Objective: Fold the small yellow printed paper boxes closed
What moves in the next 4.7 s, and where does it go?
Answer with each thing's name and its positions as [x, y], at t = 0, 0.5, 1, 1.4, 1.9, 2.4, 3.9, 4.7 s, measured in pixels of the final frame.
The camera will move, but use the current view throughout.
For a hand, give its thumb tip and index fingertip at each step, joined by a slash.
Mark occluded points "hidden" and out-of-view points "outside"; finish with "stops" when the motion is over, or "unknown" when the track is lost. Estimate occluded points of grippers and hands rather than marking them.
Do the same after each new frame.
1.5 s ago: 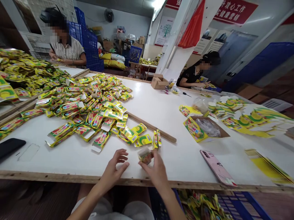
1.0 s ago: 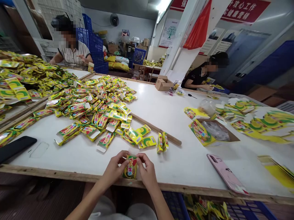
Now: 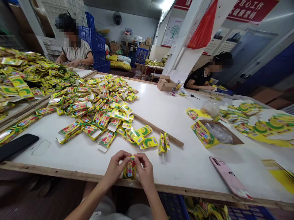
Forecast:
small yellow printed paper box: [130, 168] [171, 171] hidden hidden hidden hidden hidden hidden
small yellow printed paper box: [161, 144] [161, 144] [163, 143] [137, 152] [131, 168] [129, 168] hidden hidden
small yellow printed paper box: [166, 142] [166, 142] [166, 142] [166, 142] [166, 142] [166, 142] [166, 142] [139, 160]
left hand: [130, 157]/[132, 156] [126, 156]/[127, 152] [127, 157]/[128, 156] [135, 157]/[131, 148] [131, 161]/[132, 155] [128, 156]/[130, 154] [128, 159]/[130, 157] [133, 165]/[133, 154]
right hand: [136, 157]/[134, 157] [178, 169]/[177, 166] [161, 145]/[164, 144] [139, 165]/[138, 158] [139, 159]/[138, 155] [135, 157]/[134, 154] [180, 155]/[174, 146] [144, 155]/[143, 154]

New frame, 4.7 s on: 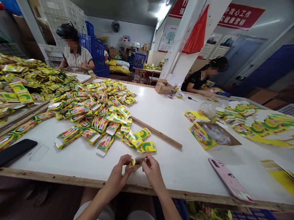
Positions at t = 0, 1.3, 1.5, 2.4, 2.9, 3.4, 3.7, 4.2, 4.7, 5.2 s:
small yellow printed paper box: [136, 163] [127, 170] [128, 170] hidden hidden hidden hidden hidden hidden hidden
small yellow printed paper box: [134, 139] [134, 139] [134, 139] [134, 139] [132, 139] [127, 166] [128, 171] stops
left hand: [131, 168]/[131, 157] [130, 158]/[130, 158] [130, 159]/[130, 159] [127, 160]/[128, 160] [124, 159]/[125, 156] [126, 161]/[123, 150] [128, 164]/[128, 157] [127, 161]/[128, 157] [128, 159]/[128, 157] [127, 163]/[130, 163]
right hand: [142, 158]/[141, 157] [133, 157]/[133, 158] [134, 158]/[133, 159] unknown

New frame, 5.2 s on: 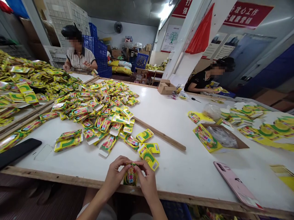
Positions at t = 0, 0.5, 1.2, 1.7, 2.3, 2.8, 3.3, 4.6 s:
small yellow printed paper box: [149, 158] [149, 158] [131, 169] [132, 172] [132, 172] [143, 176] hidden hidden
small yellow printed paper box: [108, 145] [108, 145] [108, 145] [108, 145] [108, 145] [108, 145] [110, 142] [133, 172]
left hand: [130, 165]/[133, 164] [129, 162]/[130, 161] [129, 164]/[129, 157] [132, 162]/[132, 155] [134, 159]/[134, 159] [129, 163]/[131, 158] [111, 149]/[108, 139] [132, 166]/[134, 157]
right hand: [135, 165]/[132, 164] [198, 182]/[201, 178] [137, 164]/[139, 157] [140, 161]/[138, 156] [137, 159]/[136, 159] [153, 170]/[151, 167] unknown

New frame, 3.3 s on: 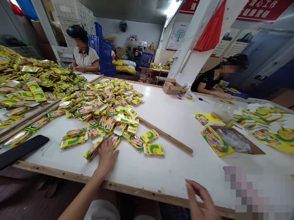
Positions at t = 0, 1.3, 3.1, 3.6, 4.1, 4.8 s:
small yellow printed paper box: [114, 142] [137, 174] [179, 178] hidden hidden hidden
small yellow printed paper box: [93, 150] [93, 150] [93, 150] [130, 166] [132, 175] [132, 173]
left hand: [115, 149]/[112, 139] [136, 168]/[139, 159] [119, 155]/[118, 145] [127, 160]/[127, 150] [132, 162]/[133, 156] [134, 159]/[134, 159]

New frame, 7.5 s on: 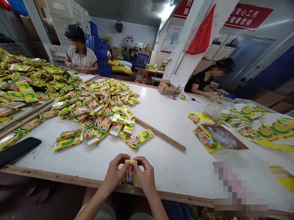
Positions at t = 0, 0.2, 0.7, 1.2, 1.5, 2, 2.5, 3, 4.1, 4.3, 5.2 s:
small yellow printed paper box: [129, 173] [130, 171] [156, 175] hidden hidden hidden hidden hidden hidden hidden hidden
small yellow printed paper box: [116, 128] [116, 128] [116, 128] [116, 129] [122, 161] [126, 172] [125, 171] [126, 172] hidden hidden hidden
small yellow printed paper box: [121, 119] [121, 119] [121, 119] [121, 119] [121, 119] [121, 119] [121, 119] [121, 119] [130, 140] [133, 155] [129, 172]
left hand: [130, 160]/[131, 158] [131, 157]/[131, 158] [127, 156]/[129, 150] [114, 131]/[115, 128] [119, 147]/[124, 148] [126, 160]/[126, 156] [127, 160]/[129, 158] [127, 161]/[128, 159] [131, 147]/[132, 138] [130, 154]/[130, 149] [130, 161]/[132, 162]
right hand: [135, 160]/[133, 160] [135, 157]/[134, 159] [163, 171]/[161, 168] [190, 181]/[190, 179] [141, 168]/[138, 162] [132, 166]/[134, 160] [133, 161]/[132, 159] [131, 161]/[131, 160] [187, 183]/[187, 180] [153, 167]/[152, 163] [135, 163]/[134, 162]

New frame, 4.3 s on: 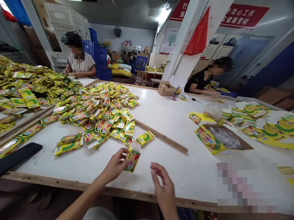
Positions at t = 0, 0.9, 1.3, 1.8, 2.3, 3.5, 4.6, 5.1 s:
small yellow printed paper box: [132, 159] [128, 176] [129, 176] [150, 177] hidden hidden hidden hidden
small yellow printed paper box: [132, 143] [132, 143] [132, 143] [132, 143] [134, 145] [130, 172] [131, 170] [180, 181]
left hand: [130, 158]/[130, 152] [130, 165]/[132, 166] [131, 162]/[131, 163] [129, 159]/[132, 158] [129, 144]/[128, 139] [127, 165]/[130, 164] [129, 165]/[130, 164] [127, 166]/[129, 161]
right hand: [153, 171]/[152, 167] [135, 167]/[134, 166] [135, 163]/[135, 163] [157, 174]/[156, 170] [191, 186]/[190, 181] [135, 169]/[133, 164] [134, 165]/[133, 166] [187, 184]/[188, 180]

